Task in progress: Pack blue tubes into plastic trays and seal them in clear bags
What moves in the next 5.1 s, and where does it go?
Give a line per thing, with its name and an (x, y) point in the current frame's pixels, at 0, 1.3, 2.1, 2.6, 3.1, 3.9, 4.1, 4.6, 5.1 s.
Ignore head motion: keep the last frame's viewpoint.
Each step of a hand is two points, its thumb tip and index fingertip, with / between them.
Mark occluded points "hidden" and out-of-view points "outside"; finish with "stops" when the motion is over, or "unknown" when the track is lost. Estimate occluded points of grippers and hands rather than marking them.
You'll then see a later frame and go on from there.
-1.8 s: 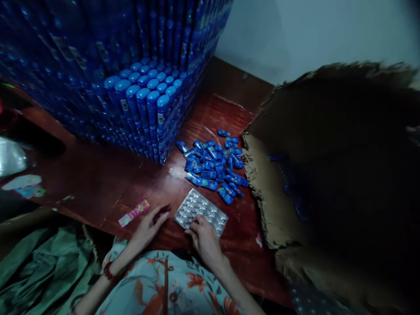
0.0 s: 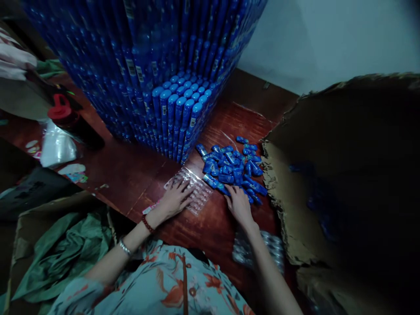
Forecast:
clear plastic tray: (190, 190) (189, 200) (190, 204) (190, 203) (193, 202) stops
blue tube: hidden (209, 179) (206, 190) stops
blue tube: hidden hidden hidden (187, 184) (197, 185) stops
blue tube: hidden hidden hidden hidden hidden (235, 193) (236, 194) (217, 201) (209, 193)
blue tube: hidden hidden hidden hidden hidden hidden (220, 164) (193, 183) (197, 189)
left hand: (192, 200)/(197, 188) (197, 215)/(200, 201) (198, 213)/(199, 202) (198, 213)/(199, 200) (200, 212)/(201, 199) (217, 175)/(219, 172) (217, 171)/(220, 168) (186, 187)/(189, 178) (190, 196)/(196, 193)
right hand: (228, 194)/(225, 186) (198, 196)/(195, 195) unknown

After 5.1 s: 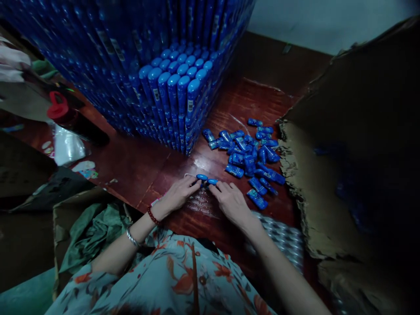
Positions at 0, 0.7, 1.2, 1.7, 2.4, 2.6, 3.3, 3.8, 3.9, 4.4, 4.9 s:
blue tube: (235, 171) (235, 170) (240, 193) (211, 195) (206, 193) stops
blue tube: hidden hidden (214, 144) (181, 179) (196, 186) stops
blue tube: hidden hidden hidden hidden hidden (256, 199) (254, 196) (238, 191) (240, 197) (205, 198) (205, 196)
blue tube: hidden hidden hidden hidden hidden hidden hidden (229, 136) (227, 137) (179, 188) (192, 195)
left hand: (196, 188)/(203, 185) (216, 159)/(218, 158) (212, 147)/(217, 145) (184, 183)/(174, 163) (193, 190)/(204, 186) (194, 192)/(204, 189) (196, 190)/(204, 179) (226, 145)/(234, 144) (225, 148)/(233, 145) (178, 193)/(177, 183) (183, 201)/(193, 195)
right hand: (217, 192)/(208, 187) (239, 178)/(237, 170) (240, 195)/(242, 192) (217, 200)/(210, 196) (215, 199)/(209, 196) (211, 197)/(207, 196) (252, 198)/(254, 195) (240, 194)/(239, 193) (241, 200)/(239, 195) (212, 202)/(206, 198) (208, 202)/(202, 196)

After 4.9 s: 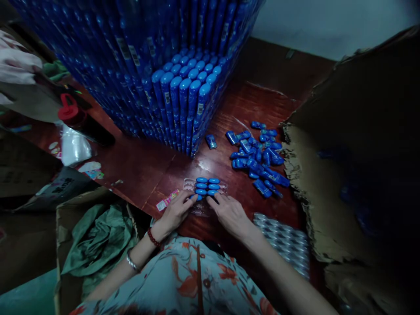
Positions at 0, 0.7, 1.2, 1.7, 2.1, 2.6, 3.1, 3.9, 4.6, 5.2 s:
blue tube: hidden hidden hidden hidden (259, 191) (213, 211) (206, 206) (216, 204) stops
blue tube: (211, 142) (211, 142) (211, 142) (211, 142) (213, 143) (212, 158) (194, 210) (200, 203) (204, 202) (204, 202)
blue tube: hidden hidden hidden hidden (236, 187) (236, 187) (236, 187) (235, 186) (301, 223) (257, 213)
blue tube: hidden hidden hidden hidden hidden (250, 194) (250, 194) (254, 195) (258, 196) (224, 225)
left hand: (189, 204)/(199, 197) (196, 204)/(206, 197) (201, 203)/(209, 201) (214, 162)/(218, 159) (221, 151)/(220, 146) (211, 158)/(216, 155) (188, 212)/(194, 206) (198, 211)/(205, 209) (247, 201)/(255, 197) (219, 226)/(226, 226)
right hand: (214, 204)/(207, 199) (217, 203)/(213, 199) (235, 174)/(232, 173) (237, 176)/(233, 175) (253, 193)/(254, 186) (219, 214)/(213, 205) (213, 208)/(208, 203) (237, 192)/(235, 183) (314, 218)/(310, 216) (263, 215)/(267, 210)

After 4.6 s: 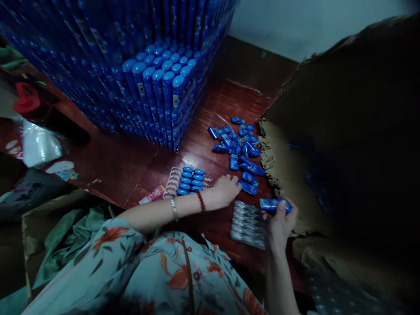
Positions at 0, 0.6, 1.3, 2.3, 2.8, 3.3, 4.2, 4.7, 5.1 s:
blue tube: (274, 206) (239, 200) (192, 201) (193, 200) (197, 198) stops
blue tube: (238, 185) (207, 212) (181, 200) (185, 199) stops
blue tube: hidden hidden hidden (232, 161) (230, 160) (228, 182) (214, 173) (211, 169) (212, 170)
blue tube: hidden hidden hidden hidden (220, 148) (220, 147) (170, 170) (169, 171) (180, 166)
left hand: (229, 190)/(236, 186) (201, 214)/(208, 213) (173, 207)/(186, 200) (178, 207)/(190, 205) (199, 170)/(203, 167) (217, 150)/(224, 145) (166, 163)/(168, 163) (165, 174)/(170, 165) (169, 169)/(180, 163)
right hand: (283, 199)/(281, 198) (241, 201)/(245, 196) (197, 207)/(191, 204) (198, 207)/(193, 199) (228, 164)/(235, 162) (230, 181)/(229, 173) (217, 175)/(219, 176) (214, 173)/(213, 171) (215, 174)/(215, 173)

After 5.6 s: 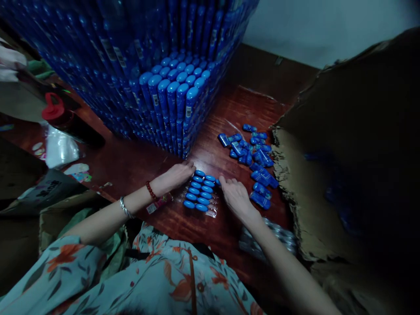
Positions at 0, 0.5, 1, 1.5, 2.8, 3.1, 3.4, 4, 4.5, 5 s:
blue tube: hidden (250, 186) (234, 176) (238, 204) (224, 193) stops
blue tube: hidden hidden (226, 155) (223, 153) (187, 185) stops
blue tube: hidden hidden hidden hidden hidden (230, 141) (227, 158) (228, 199) (222, 198) (224, 200)
blue tube: hidden hidden hidden hidden (222, 151) (222, 151) (221, 168) (216, 159) (179, 194) (187, 191)
left hand: (188, 172)/(194, 174) (196, 176)/(200, 168) (223, 165)/(227, 165) (215, 163)/(225, 159) (183, 189)/(194, 184) (200, 174)/(204, 171) (217, 169)/(217, 155) (211, 159)/(213, 156) (173, 196)/(178, 191) (188, 198)/(192, 199)
right hand: (224, 186)/(219, 182) (249, 191)/(253, 181) (235, 179)/(236, 174) (242, 204)/(245, 199) (240, 166)/(238, 160) (227, 145)/(229, 141) (229, 161)/(229, 155) (235, 204)/(229, 197) (227, 201)/(218, 201) (238, 173)/(237, 167)

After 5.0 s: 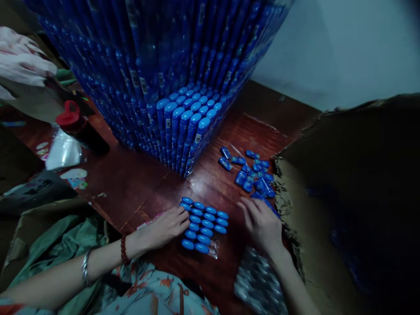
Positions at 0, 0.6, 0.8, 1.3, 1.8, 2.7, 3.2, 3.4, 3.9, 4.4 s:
blue tube: (225, 153) (215, 162) (213, 178) (212, 182) (180, 210) (181, 229) (183, 227) hidden hidden hidden
blue tube: hidden hidden hidden (227, 188) (238, 244) (220, 241) stops
blue tube: (225, 164) (219, 174) (220, 198) (220, 198) (220, 198) (220, 198) (220, 198) (220, 198) (224, 198) (171, 216)
blue tube: hidden hidden (241, 218) (241, 218) (241, 218) (241, 218) (241, 218) (241, 218) (246, 221) (220, 252)
left hand: (184, 224)/(188, 225) (180, 224)/(191, 219) (182, 214)/(193, 209) (210, 178)/(215, 179) (177, 208)/(186, 201) (172, 236)/(188, 228) (178, 233)/(191, 229) (183, 226)/(190, 221) (219, 196)/(222, 192) (164, 214)/(168, 202)
right hand: (240, 203)/(238, 195) (215, 167)/(214, 157) (224, 179)/(219, 171) (228, 189)/(228, 187) (243, 250)/(242, 241) (224, 246)/(215, 237) (220, 245)/(217, 238) (240, 230)/(238, 225) (241, 225)/(246, 219) (228, 264)/(224, 252)

